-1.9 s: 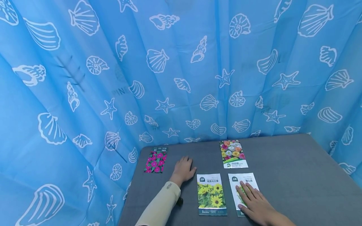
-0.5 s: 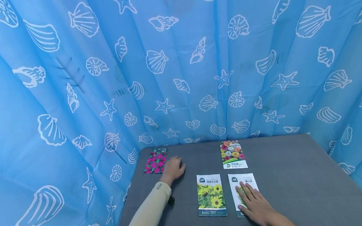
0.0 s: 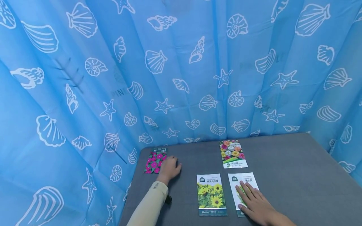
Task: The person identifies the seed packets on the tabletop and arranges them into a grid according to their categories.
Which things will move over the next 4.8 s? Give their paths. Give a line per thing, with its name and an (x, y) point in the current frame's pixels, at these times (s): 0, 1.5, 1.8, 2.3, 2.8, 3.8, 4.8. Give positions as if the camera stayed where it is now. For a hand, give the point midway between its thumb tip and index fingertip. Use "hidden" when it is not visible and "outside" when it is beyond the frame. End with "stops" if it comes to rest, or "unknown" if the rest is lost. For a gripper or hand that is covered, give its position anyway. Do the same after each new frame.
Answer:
left hand: (183, 162) (169, 160) (165, 160) (163, 160) (164, 161) (166, 161) (168, 162)

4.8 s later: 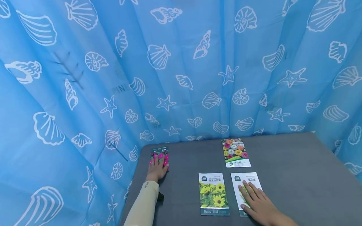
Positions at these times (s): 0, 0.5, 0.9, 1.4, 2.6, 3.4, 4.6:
dark green seed packet with pink flowers: (158, 159) (159, 160) (160, 160) (162, 160) (165, 159) (169, 159) hidden

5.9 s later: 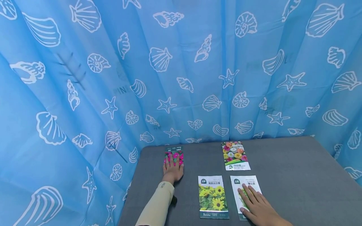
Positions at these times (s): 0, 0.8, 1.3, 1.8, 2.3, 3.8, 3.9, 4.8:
dark green seed packet with pink flowers: (174, 159) (176, 159) (178, 159) (179, 159) (181, 159) (186, 158) (187, 158) (190, 158)

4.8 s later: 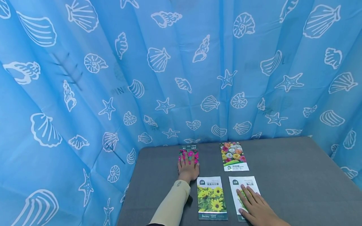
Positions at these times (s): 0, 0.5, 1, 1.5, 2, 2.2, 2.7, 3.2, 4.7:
dark green seed packet with pink flowers: (189, 159) (191, 159) (193, 158) (194, 158) (197, 158) (197, 158) (200, 158) (202, 158) (205, 158)

